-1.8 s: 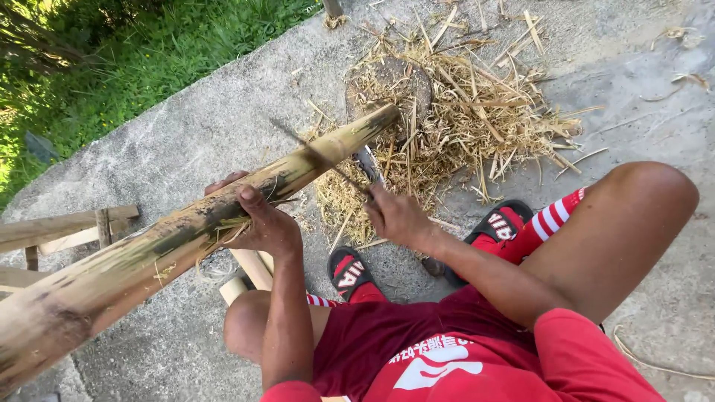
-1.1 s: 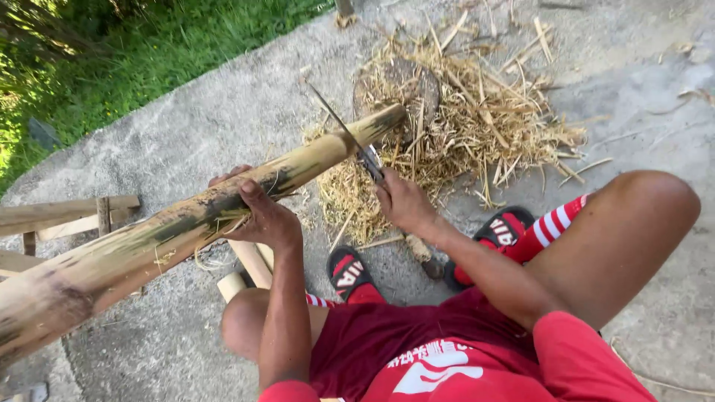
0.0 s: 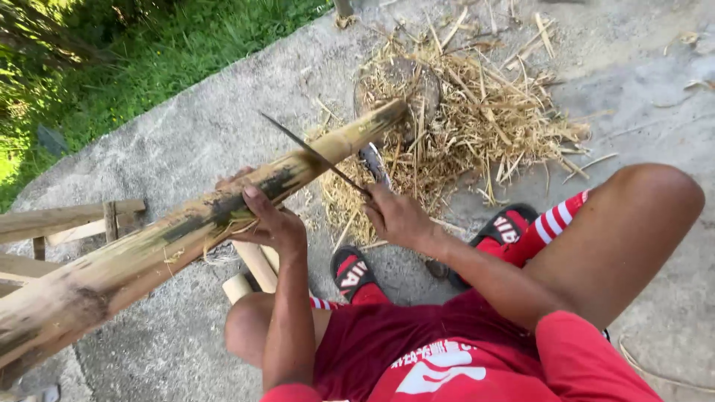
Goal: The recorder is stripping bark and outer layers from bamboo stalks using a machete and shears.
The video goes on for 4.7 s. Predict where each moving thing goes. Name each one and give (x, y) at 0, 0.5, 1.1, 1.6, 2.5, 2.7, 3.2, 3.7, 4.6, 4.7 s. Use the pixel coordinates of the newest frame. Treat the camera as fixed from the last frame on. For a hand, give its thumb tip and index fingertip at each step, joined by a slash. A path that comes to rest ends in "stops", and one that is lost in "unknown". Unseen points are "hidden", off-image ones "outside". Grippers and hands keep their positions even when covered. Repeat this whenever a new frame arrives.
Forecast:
narrow pointed machete: (326, 164) (355, 149) (365, 135) (351, 134) (366, 143) (357, 142) (331, 156) (368, 134) (369, 140) (320, 170)
left hand: (263, 199)/(241, 183) (267, 197)/(243, 181) (256, 195)/(226, 192) (258, 183)/(224, 178) (245, 183)/(223, 182) (245, 180)/(225, 179) (237, 178)/(212, 185) (241, 177)/(215, 183) (238, 178)/(209, 190) (239, 182)/(206, 195)
right hand: (373, 193)/(377, 182) (380, 186)/(384, 178) (390, 177)/(394, 172) (389, 182)/(392, 171) (383, 182)/(387, 179) (381, 183)/(383, 178) (372, 194)/(374, 181) (382, 182)/(386, 172) (395, 182)/(400, 178) (368, 200)/(372, 186)

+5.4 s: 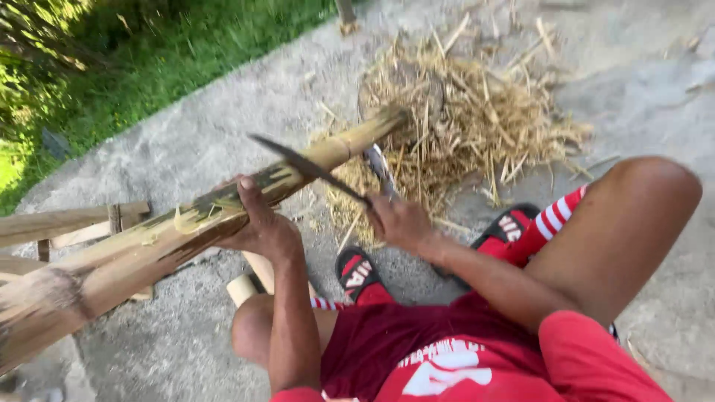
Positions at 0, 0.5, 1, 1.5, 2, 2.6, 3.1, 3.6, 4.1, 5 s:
long bamboo pole: (206, 217) (201, 212) (195, 201) (207, 216) (205, 214) (204, 218) (202, 204) (202, 216) stops
narrow pointed machete: (322, 174) (386, 139) (397, 123) (354, 155) (361, 142) (343, 162) (368, 133) (329, 167) (345, 156) (378, 140)
left hand: (246, 180)/(200, 200) (239, 187)/(185, 203) (245, 181)/(188, 179) (241, 190)/(188, 191) (237, 192)/(193, 190) (237, 186)/(198, 184) (239, 183)/(210, 179) (233, 183)/(205, 185) (233, 183)/(201, 191) (230, 178)/(198, 188)
right hand: (371, 203)/(374, 188) (396, 177)/(402, 178) (412, 172)/(416, 164) (380, 196)/(384, 181) (383, 187)/(387, 181) (385, 191)/(390, 184) (401, 172)/(405, 167) (377, 196)/(380, 188) (374, 199)/(378, 193) (398, 184)/(404, 178)

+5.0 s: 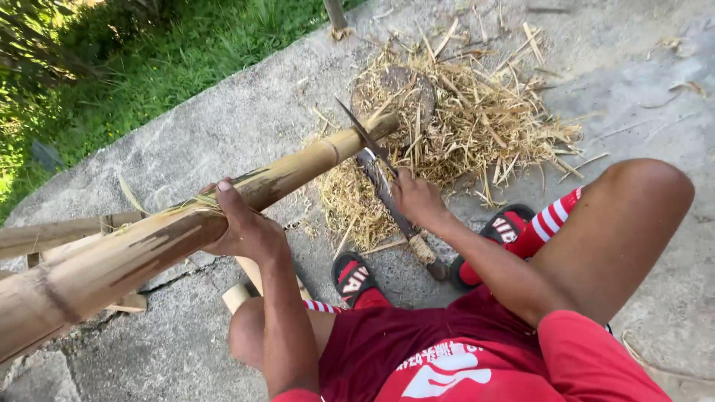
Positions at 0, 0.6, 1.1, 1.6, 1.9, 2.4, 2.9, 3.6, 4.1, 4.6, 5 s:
narrow pointed machete: (372, 143) (368, 133) (402, 133) (388, 133) (411, 140) (327, 179) (346, 149) (338, 159) (346, 155) (364, 137) (368, 150)
left hand: (224, 186)/(193, 197) (225, 186)/(193, 198) (220, 189)/(186, 200) (223, 191)/(188, 200) (218, 192)/(187, 198) (226, 202)/(177, 204) (230, 207)/(194, 200) (230, 200)/(192, 197) (233, 200)/(186, 199) (229, 200)/(193, 198) (234, 201)/(198, 198)
right hand: (394, 186)/(399, 180) (395, 178)/(402, 172) (414, 169)/(419, 169) (403, 170)/(409, 171) (418, 171)/(426, 168) (367, 214)/(368, 201) (372, 198)/(375, 196) (369, 200)/(373, 194) (376, 199)/(377, 192) (389, 180)/(396, 176) (391, 182)/(396, 182)

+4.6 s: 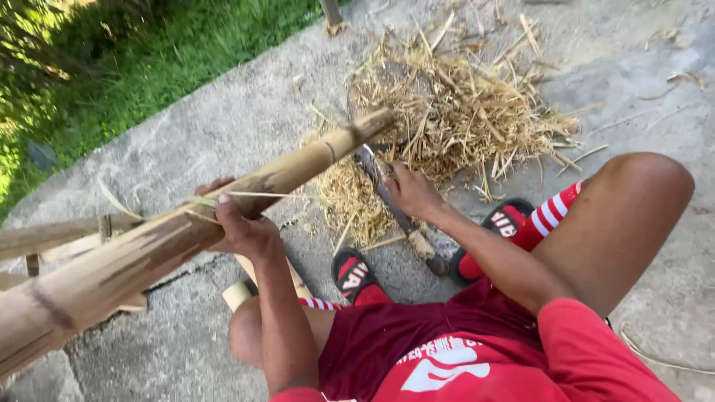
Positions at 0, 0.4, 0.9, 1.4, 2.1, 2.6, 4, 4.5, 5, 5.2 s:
long bamboo pole: (195, 226) (199, 238) (199, 241) (196, 243) (197, 240) (196, 232) (191, 210) (200, 228) (200, 226) (202, 235)
narrow pointed machete: (364, 143) (368, 156) (316, 187) (338, 173) (320, 188) (338, 167) (338, 169) (343, 164) (326, 178) (340, 175)
left hand: (230, 206)/(193, 204) (234, 207)/(198, 203) (229, 207)/(204, 207) (222, 205)/(192, 217) (223, 199)/(182, 223) (226, 197)/(179, 225) (213, 196)/(171, 215) (220, 199)/(204, 207) (229, 200)/(200, 210) (229, 197)/(201, 211)
right hand: (389, 186)/(396, 182) (391, 188)/(396, 188) (369, 213)/(370, 207) (376, 210)/(377, 203) (365, 210)/(366, 202) (370, 207)/(373, 201) stops

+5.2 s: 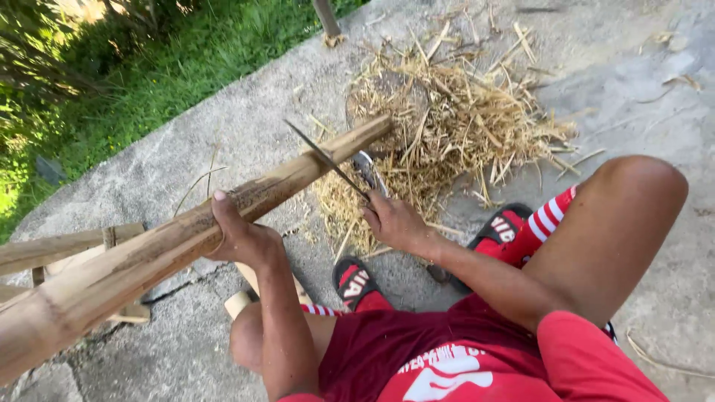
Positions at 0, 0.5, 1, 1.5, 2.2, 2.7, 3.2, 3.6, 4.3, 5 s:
narrow pointed machete: (335, 168) (339, 154) (361, 144) (342, 156) (316, 176) (319, 164) (323, 167) (346, 150) (340, 158) (329, 172)
left hand: (221, 193)/(195, 207) (225, 187)/(199, 203) (227, 187)/(198, 201) (232, 189)/(198, 207) (233, 187)/(209, 201) (236, 184)/(215, 195) (237, 185)/(219, 197) (239, 188)/(211, 198) (239, 183)/(217, 194) (245, 199)/(199, 206)
right hand: (366, 200)/(370, 192) (370, 196)/(376, 190) (378, 193)/(383, 191) (371, 205)/(376, 196) (366, 207)/(375, 200) (368, 201)/(374, 194) (370, 201)/(375, 187) (375, 194)/(380, 193) (375, 200)/(380, 187) (370, 214)/(372, 194)

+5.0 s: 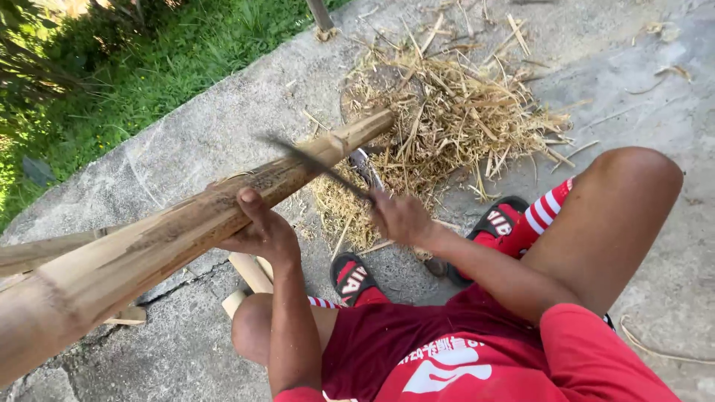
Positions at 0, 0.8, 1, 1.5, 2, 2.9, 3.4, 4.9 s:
long bamboo pole: (199, 223) (196, 217) (195, 220) (192, 221) (197, 227) (207, 222) (273, 132) (380, 146)
narrow pointed machete: (328, 172) (376, 137) (393, 136) (353, 151) (337, 169) (593, 117) outside (427, 167)
left hand: (247, 198)/(200, 206) (238, 186)/(192, 204) (237, 187)/(189, 208) (235, 187)/(196, 203) (249, 200)/(203, 191) (290, 162)/(267, 172) (312, 153)/(255, 140) (379, 205)/(364, 196)
right hand: (369, 213)/(371, 194) (399, 179)/(403, 179) (394, 183)/(394, 176) (391, 193)/(393, 189) (381, 201)/(384, 198) (539, 229)/(518, 202) outside (419, 162)/(417, 161)

